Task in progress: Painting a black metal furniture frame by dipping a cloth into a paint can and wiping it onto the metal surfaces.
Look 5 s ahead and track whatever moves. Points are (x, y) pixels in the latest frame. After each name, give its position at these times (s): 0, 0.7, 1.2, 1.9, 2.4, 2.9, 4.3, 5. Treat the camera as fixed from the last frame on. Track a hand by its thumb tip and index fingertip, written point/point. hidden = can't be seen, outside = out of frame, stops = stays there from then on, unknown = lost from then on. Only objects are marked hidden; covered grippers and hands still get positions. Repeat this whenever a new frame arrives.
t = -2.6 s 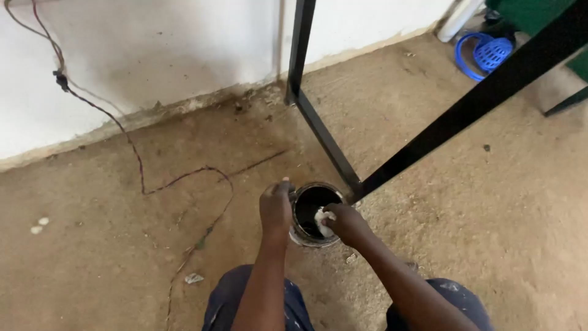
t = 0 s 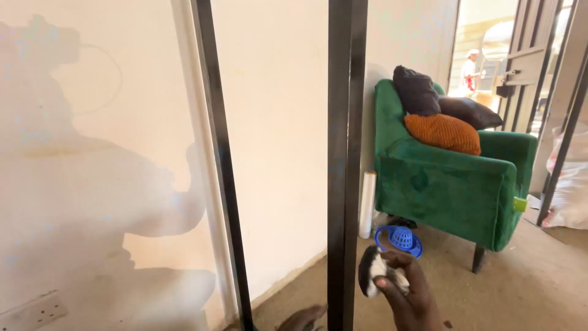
paint-stained white cloth: (379, 272) (356, 94) outside outside (356, 64) (374, 223) (311, 326) outside
right hand: (381, 278)/(383, 259) (374, 105)/(360, 91) outside outside (352, 61)/(363, 67) (380, 218)/(378, 220) (317, 324)/(313, 312) outside

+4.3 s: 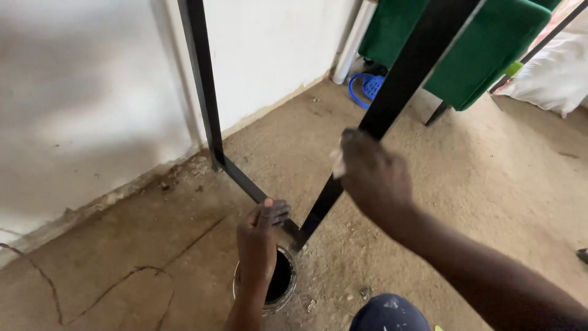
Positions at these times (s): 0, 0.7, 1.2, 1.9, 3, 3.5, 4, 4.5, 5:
paint-stained white cloth: (341, 158) (312, 248) (300, 285) (296, 284) hidden hidden (295, 245) hidden hidden
open can of black paint: (269, 279) (269, 279) (269, 279) (263, 276) (228, 280) stops
left hand: (268, 202)/(285, 205) (247, 236)/(257, 241) (239, 252)/(232, 259) (240, 294)/(241, 292) (251, 229)/(251, 226) (250, 227)/(251, 227) (257, 228)/(259, 227) (259, 231)/(259, 232) (258, 225)/(257, 225)
right hand: (351, 156)/(345, 142) (319, 261)/(318, 265) (291, 273)/(297, 264) (291, 275)/(290, 277) (293, 251)/(291, 245) (294, 245)/(295, 247) (299, 257)/(296, 250) (294, 254)/(294, 250) (289, 252)/(291, 253)

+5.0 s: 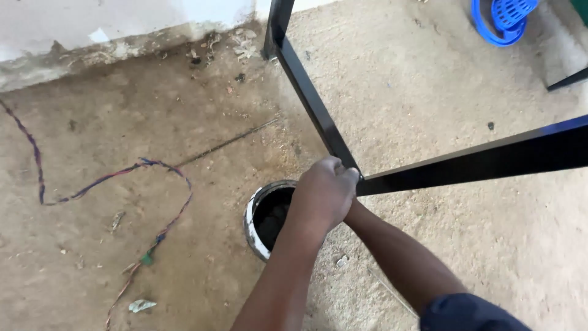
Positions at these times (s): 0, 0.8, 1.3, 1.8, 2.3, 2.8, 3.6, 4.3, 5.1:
paint-stained white cloth: hidden (364, 262) (306, 288) (273, 222) (275, 227) (286, 230) (277, 227) (271, 240) (323, 181)
open can of black paint: (274, 219) (274, 219) (274, 219) (274, 219) (274, 219) (274, 219) (274, 219) (276, 237) (215, 201)
left hand: (354, 174)/(337, 167) (310, 182)/(306, 177) (271, 218)/(258, 216) (275, 177)/(267, 181) (278, 174)/(272, 180) (278, 179)/(275, 184) (241, 193)/(234, 193) (236, 246)/(241, 248) (198, 242)/(204, 227)
right hand: (334, 198)/(336, 199) (356, 254)/(358, 238) (303, 282)/(294, 264) (275, 229)/(272, 218) (274, 231)/(273, 222) (283, 209)/(284, 219) (266, 211)/(287, 220) (267, 222)/(268, 231) (313, 182)/(319, 172)

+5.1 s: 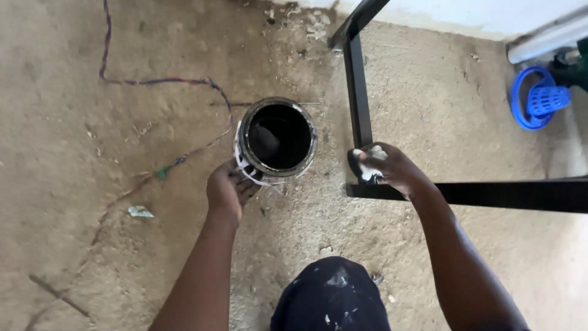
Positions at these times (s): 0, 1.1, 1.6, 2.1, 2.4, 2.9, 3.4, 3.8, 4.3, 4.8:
paint-stained white cloth: (366, 165) hidden (379, 194) (337, 207) (342, 206) (351, 205) (409, 101) (355, 108) (341, 117) hidden
left hand: (242, 170)/(246, 163) (303, 211)/(308, 208) (324, 201)/(329, 202) (304, 206)/(310, 203) (315, 204)/(308, 191) (325, 161)/(333, 163) (292, 49)/(306, 52) (314, 70)/(311, 69) (296, 54)/(295, 58) (302, 54)/(302, 59)
right hand: (359, 161)/(362, 157) (350, 198)/(351, 199) (395, 191)/(398, 190) (344, 202)/(341, 197) (350, 180)/(349, 180) (344, 196)/(345, 188) (411, 95)/(409, 90) (346, 111)/(351, 101) (347, 124)/(345, 116) (347, 106)/(347, 110)

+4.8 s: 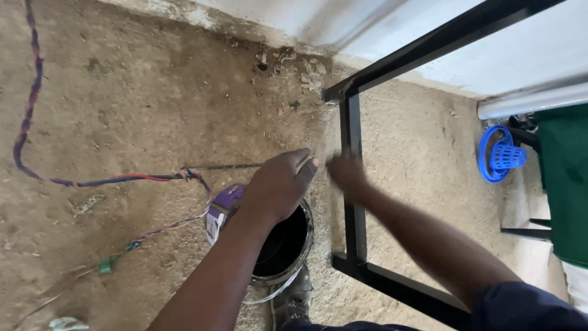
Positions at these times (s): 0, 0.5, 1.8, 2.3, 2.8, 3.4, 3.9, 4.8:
left hand: (314, 159)/(307, 149) (314, 131)/(308, 129) (350, 112)/(329, 105) (332, 107)/(317, 105) (318, 105)/(304, 104) (306, 102)/(301, 108) (295, 134)/(293, 138) (262, 187)/(259, 178)
right hand: (340, 172)/(339, 175) (335, 204)/(335, 207) (373, 68)/(370, 70) (433, 32)/(435, 33) (328, 94)/(326, 98) (328, 104)/(321, 106) (327, 123)/(329, 110) (324, 277)/(323, 256)

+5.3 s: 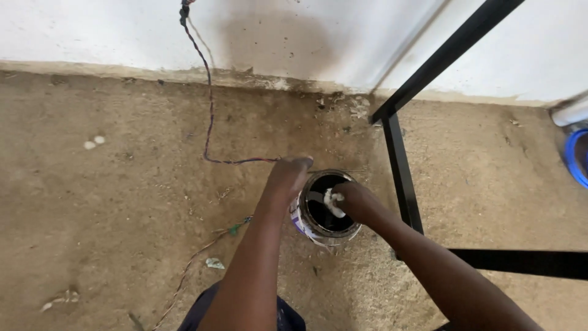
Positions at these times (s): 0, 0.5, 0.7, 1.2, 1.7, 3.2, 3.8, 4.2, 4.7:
paint-stained white cloth: (333, 202) (321, 202) (321, 203) (329, 212) (333, 218) (328, 215) (328, 209) (324, 207) (323, 206)
right hand: (335, 203)/(331, 193) (324, 203)/(325, 202) (324, 205)/(327, 206) (325, 198)/(326, 201) (329, 209)/(329, 209) (324, 201)/(326, 207) (321, 198)/(324, 201) (327, 210)/(322, 203) (325, 209)/(325, 205)

